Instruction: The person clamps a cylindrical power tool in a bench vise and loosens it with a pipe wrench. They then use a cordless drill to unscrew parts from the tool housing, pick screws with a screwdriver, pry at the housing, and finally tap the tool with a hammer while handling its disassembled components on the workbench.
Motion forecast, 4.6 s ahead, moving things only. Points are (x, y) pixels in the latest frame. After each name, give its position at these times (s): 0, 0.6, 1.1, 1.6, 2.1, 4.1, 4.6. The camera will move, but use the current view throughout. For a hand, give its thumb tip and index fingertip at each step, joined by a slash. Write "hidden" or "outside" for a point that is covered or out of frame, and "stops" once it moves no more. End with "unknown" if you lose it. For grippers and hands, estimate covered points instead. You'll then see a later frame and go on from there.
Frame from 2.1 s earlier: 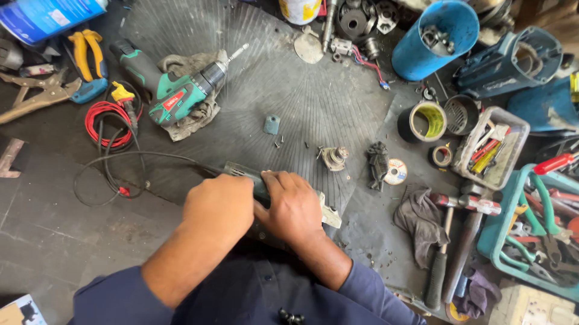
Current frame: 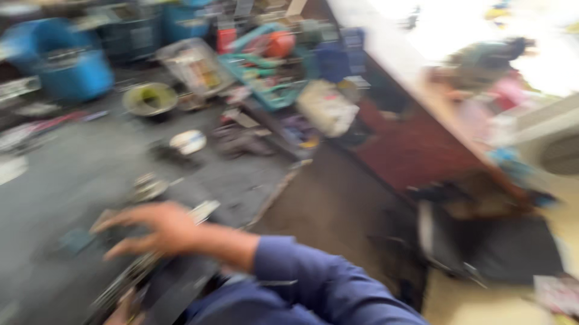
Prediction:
angle grinder body: (136, 275) (121, 278) (123, 277) (121, 278) (126, 277) (154, 253) (146, 283)
yellow screwdriver: hidden hidden (119, 286) (119, 293) (131, 305) (79, 265) (79, 265)
metal gear head housing: (201, 213) (186, 218) (190, 218) (190, 218) (193, 217) (192, 221) (200, 230)
left hand: (148, 294)/(130, 274) (96, 314)/(97, 304) (111, 304)/(109, 295) (101, 323)/(104, 297) (135, 312)/(123, 302) unknown
right hand: (113, 259)/(97, 232) (150, 275)/(138, 258) (153, 279)/(138, 270) (151, 277)/(138, 271) (155, 276)/(141, 270) (194, 206)/(195, 200) (204, 201)/(200, 206)

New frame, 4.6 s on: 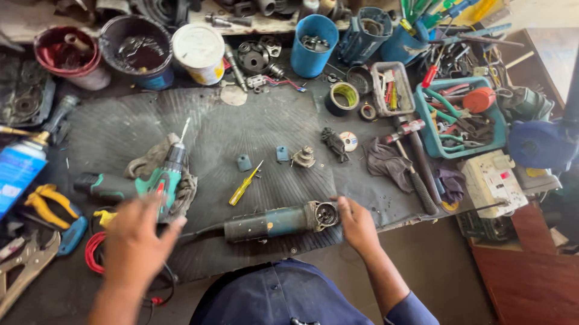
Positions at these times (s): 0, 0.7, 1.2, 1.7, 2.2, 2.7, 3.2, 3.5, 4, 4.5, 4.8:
angle grinder body: (270, 224) (270, 224) (270, 224) (266, 227) (260, 229) (259, 229) stops
green cordless drill: (156, 185) (142, 171) (290, 194) (434, 217) (395, 224) (393, 228) (395, 225) (404, 222) (390, 201) stops
left hand: (187, 222)/(167, 194) (146, 169)/(143, 136) (224, 191)/(185, 153) (339, 238)/(328, 193) (332, 231)/(328, 191) (331, 235)/(327, 191) (333, 237)/(335, 212) (331, 232)/(336, 223) (324, 201)/(319, 198) stops
right hand: (340, 199)/(332, 200) (311, 261)/(311, 247) (354, 267)/(340, 237) (432, 230)/(405, 191) (400, 232)/(370, 214) (396, 234)/(367, 220) (396, 229)/(377, 232) (412, 230)/(381, 218) (395, 208)/(374, 209) stops

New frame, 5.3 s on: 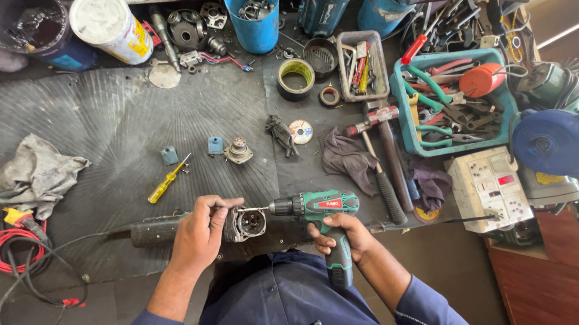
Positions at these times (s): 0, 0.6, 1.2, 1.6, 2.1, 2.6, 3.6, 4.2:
angle grinder body: (179, 229) (177, 231) (171, 230) (173, 226) (170, 228) (166, 231) (167, 227) (168, 224)
green cordless drill: (327, 209) (338, 204) (365, 210) (358, 219) (334, 225) (335, 236) (345, 239) (333, 237)
left hand: (224, 206)/(219, 204) (245, 217)/(236, 211) (234, 242)/(212, 201) (222, 246)/(224, 195) (241, 232)/(237, 215) (238, 242)/(233, 234) (235, 236)/(231, 227) (238, 245)/(239, 209)
right hand: (330, 220)/(316, 220) (342, 216)/(322, 217) (367, 222)/(344, 205) (359, 237)/(330, 200) (337, 242)/(309, 212) (334, 251)/(307, 229) (346, 256)/(317, 219) (334, 256)/(308, 223)

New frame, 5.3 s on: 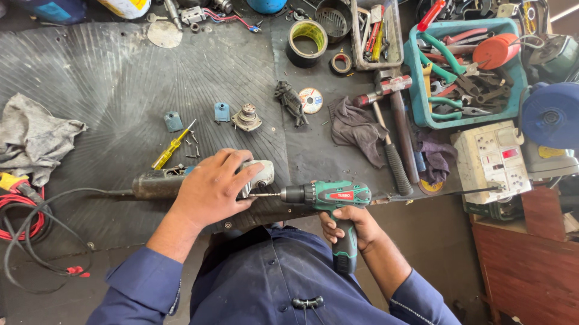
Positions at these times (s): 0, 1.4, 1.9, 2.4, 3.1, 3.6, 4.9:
angle grinder body: (181, 187) (187, 206) (182, 216) (109, 198) (124, 192) stops
green cordless drill: (337, 200) (324, 156) stops
metal gear head housing: (260, 174) (259, 207) (247, 225) (291, 205) (267, 207) (271, 180) (281, 158)
motor armature with bearing plate: hidden hidden hidden (242, 203) (220, 203) (177, 194) (210, 209)
left hand: (248, 201)/(260, 165) (211, 226)/(215, 187) (214, 241)/(231, 198) (157, 224)/(176, 180) (219, 217)/(218, 195) (173, 211)/(172, 184) (207, 226)/(202, 199)
right hand: (339, 214)/(314, 187) (246, 217)/(264, 182) (237, 249)/(246, 201) (286, 226)/(274, 180) (264, 224)/(249, 177) (269, 200)/(262, 149) (251, 221)/(246, 202)

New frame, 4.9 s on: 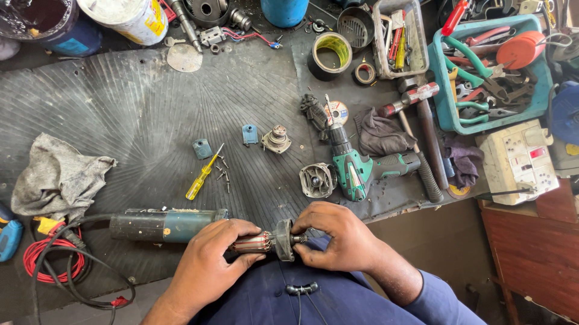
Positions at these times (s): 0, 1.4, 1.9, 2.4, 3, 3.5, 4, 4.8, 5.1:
motor armature with bearing plate: (262, 242) (273, 249) (271, 247) (259, 227) (287, 224) (288, 232) (274, 221) (277, 218) (289, 192)
left hand: (260, 258)/(253, 232) (272, 264)/(269, 239) (267, 271)/(265, 236) (234, 235)/(266, 233) (285, 251)/(274, 215) (270, 256)/(285, 239) (245, 240)/(273, 232) (276, 244)/(273, 218) (229, 230)/(247, 223)
right hand: (303, 250)/(297, 232) (300, 272)/(286, 224) (307, 276)/(306, 179) (332, 232)/(282, 167) (281, 248)/(286, 179) (277, 264)/(274, 196) (251, 239)/(278, 187) (281, 238)/(279, 170) (292, 196)/(273, 198)

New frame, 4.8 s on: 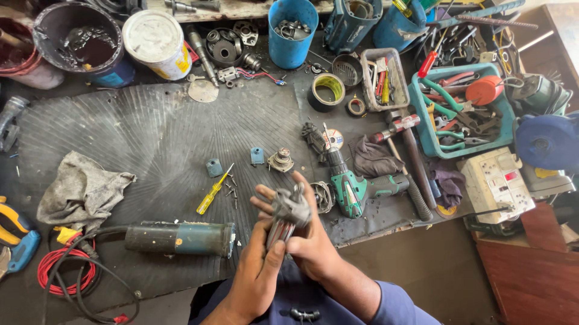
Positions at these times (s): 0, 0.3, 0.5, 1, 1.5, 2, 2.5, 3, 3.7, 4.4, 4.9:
motor armature with bearing plate: (285, 221) (293, 203) (280, 220) (211, 268) (199, 301) (216, 282) (248, 295) (283, 269) (300, 270) (293, 293) (283, 238)
left hand: (285, 244)/(281, 224) (242, 233)/(256, 230) (220, 216)/(232, 195) (185, 294)/(235, 235) outside/(208, 261) outside/(225, 231) (208, 324)/(238, 274) (271, 296)/(283, 239) (292, 271)/(297, 240) (280, 268)/(290, 260) (280, 260)/(270, 216)
right hand: (291, 234)/(287, 181) (296, 207)/(279, 209) (289, 218)/(271, 233) (210, 305)/(218, 275) (191, 322)/(206, 273) (205, 306)/(217, 266) (249, 316)/(248, 290) (290, 280)/(275, 261) (323, 286)/(289, 265) (312, 311)/(286, 275) (278, 267)/(274, 211)

